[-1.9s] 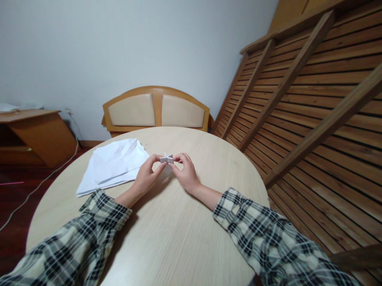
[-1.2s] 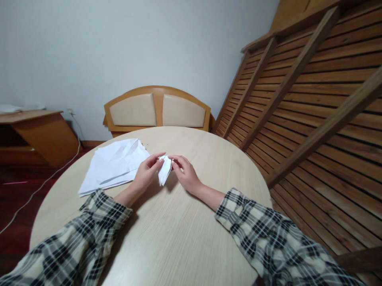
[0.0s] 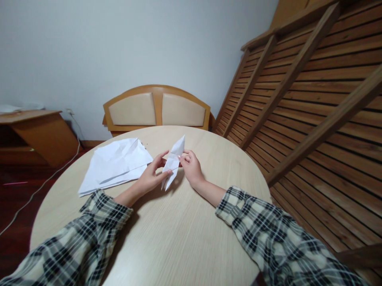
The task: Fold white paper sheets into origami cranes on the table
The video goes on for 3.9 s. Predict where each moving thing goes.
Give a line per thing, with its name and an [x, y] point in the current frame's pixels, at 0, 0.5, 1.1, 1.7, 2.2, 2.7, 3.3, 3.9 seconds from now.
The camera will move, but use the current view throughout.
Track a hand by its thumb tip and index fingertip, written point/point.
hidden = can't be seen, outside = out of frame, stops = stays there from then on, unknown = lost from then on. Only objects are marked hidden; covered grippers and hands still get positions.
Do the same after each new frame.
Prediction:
creased white origami paper sheet: [173, 162] [174, 165] [166, 162] [163, 161] [166, 163] [167, 160] [169, 166] [170, 165]
left hand: [171, 170]/[170, 152] [165, 168]/[173, 160] [164, 160]/[161, 164] [164, 157]/[162, 161] [165, 161]/[160, 157] [169, 163]/[164, 164] [167, 162]/[165, 165] [172, 167]/[170, 158]
right hand: [178, 156]/[181, 153] [178, 157]/[176, 156] [171, 161]/[168, 163] [170, 161]/[169, 168] [171, 163]/[171, 164] [171, 162]/[172, 163] [173, 162]/[177, 158] [176, 160]/[172, 154]

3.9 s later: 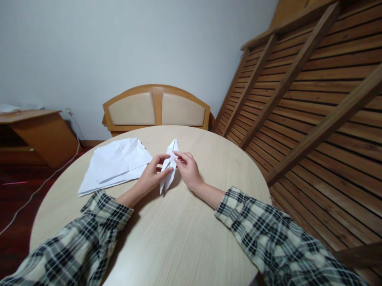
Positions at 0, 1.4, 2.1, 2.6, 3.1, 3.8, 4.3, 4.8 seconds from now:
creased white origami paper sheet: [170, 165] [169, 161] [170, 159] [168, 153] [165, 161] [170, 158] [167, 159] [165, 160]
left hand: [172, 167]/[170, 158] [164, 165]/[168, 155] [164, 160]/[167, 155] [167, 162]/[170, 161] [162, 159]/[162, 158] [170, 165]/[168, 156] [160, 157]/[163, 164] [159, 156]/[158, 166]
right hand: [175, 160]/[172, 153] [173, 162]/[173, 156] [173, 159]/[175, 157] [172, 163]/[166, 159] [172, 162]/[175, 156] [173, 161]/[170, 152] [171, 164]/[170, 159] [173, 163]/[173, 161]

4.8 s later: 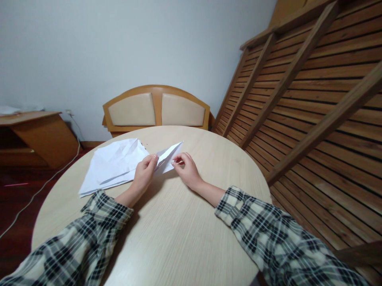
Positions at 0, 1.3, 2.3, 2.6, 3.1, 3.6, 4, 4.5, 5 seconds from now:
creased white origami paper sheet: [165, 160] [164, 158] [159, 160] [159, 154] [159, 158] [166, 155] [165, 151] [167, 156] [166, 153]
left hand: [159, 156]/[158, 166] [155, 156]/[154, 158] [149, 157]/[152, 156] [145, 153]/[149, 155] [147, 154]/[150, 154] [146, 152]/[149, 153] [144, 151]/[148, 153] [150, 155]/[152, 153] [143, 151]/[146, 151]
right hand: [173, 163]/[173, 161] [180, 157]/[180, 146] [179, 160]/[175, 159] [180, 157]/[179, 154] [172, 166]/[173, 147] [182, 153]/[181, 156] [184, 156]/[182, 155] stops

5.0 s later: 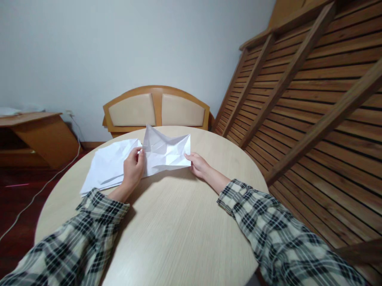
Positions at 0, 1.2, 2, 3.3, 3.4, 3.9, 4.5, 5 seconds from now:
creased white origami paper sheet: [165, 153] [124, 149] [124, 160] stops
left hand: [143, 151]/[146, 152] [101, 151]/[98, 151] [138, 163]/[134, 156] [180, 176]/[177, 167] [179, 176]/[177, 167] [179, 176]/[177, 167] [179, 176]/[177, 168] [166, 166]/[168, 168]
right hand: [183, 156]/[181, 154] [195, 146]/[190, 151] [193, 149]/[189, 150] [185, 176]/[188, 166] [185, 176]/[188, 166] [185, 176]/[188, 166] [186, 176]/[183, 171] [186, 176]/[183, 172]

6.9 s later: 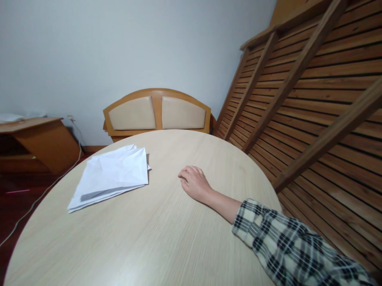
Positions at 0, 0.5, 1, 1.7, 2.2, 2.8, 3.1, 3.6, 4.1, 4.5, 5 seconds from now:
creased white origami paper sheet: [116, 172] [116, 172] [116, 172] [116, 172] [141, 173] [170, 175] [170, 176] [169, 170] [169, 171] [168, 170] [166, 168]
right hand: [182, 180]/[179, 178] [182, 180]/[179, 178] [183, 179]/[178, 175] [176, 175]/[168, 169] [176, 174]/[169, 170] [191, 157]/[195, 153] [185, 170]/[185, 162] [186, 166]/[187, 161] [186, 166]/[187, 161] [184, 166]/[184, 163] [184, 168]/[183, 165]

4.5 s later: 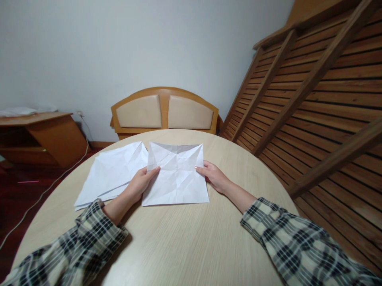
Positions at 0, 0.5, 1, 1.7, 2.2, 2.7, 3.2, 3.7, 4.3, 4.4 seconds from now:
creased white origami paper sheet: [176, 172] [175, 170] [175, 170] [175, 172] [176, 179] [180, 163] [165, 167] [168, 170] [176, 187] [177, 186]
left hand: [163, 169]/[162, 172] [161, 167]/[161, 169] [162, 169]/[161, 170] [160, 169]/[160, 167] [157, 173]/[157, 171] [151, 157]/[160, 158] [165, 166]/[164, 164] [170, 171]/[168, 167] [176, 183]/[175, 175] [176, 182]/[175, 174]
right hand: [195, 169]/[193, 166] [194, 171]/[192, 167] [194, 171]/[193, 168] [196, 170]/[193, 166] [199, 171]/[195, 169] [205, 165]/[203, 162] [189, 180]/[180, 179] [197, 171]/[193, 166] [185, 173]/[182, 181] [184, 176]/[183, 183]

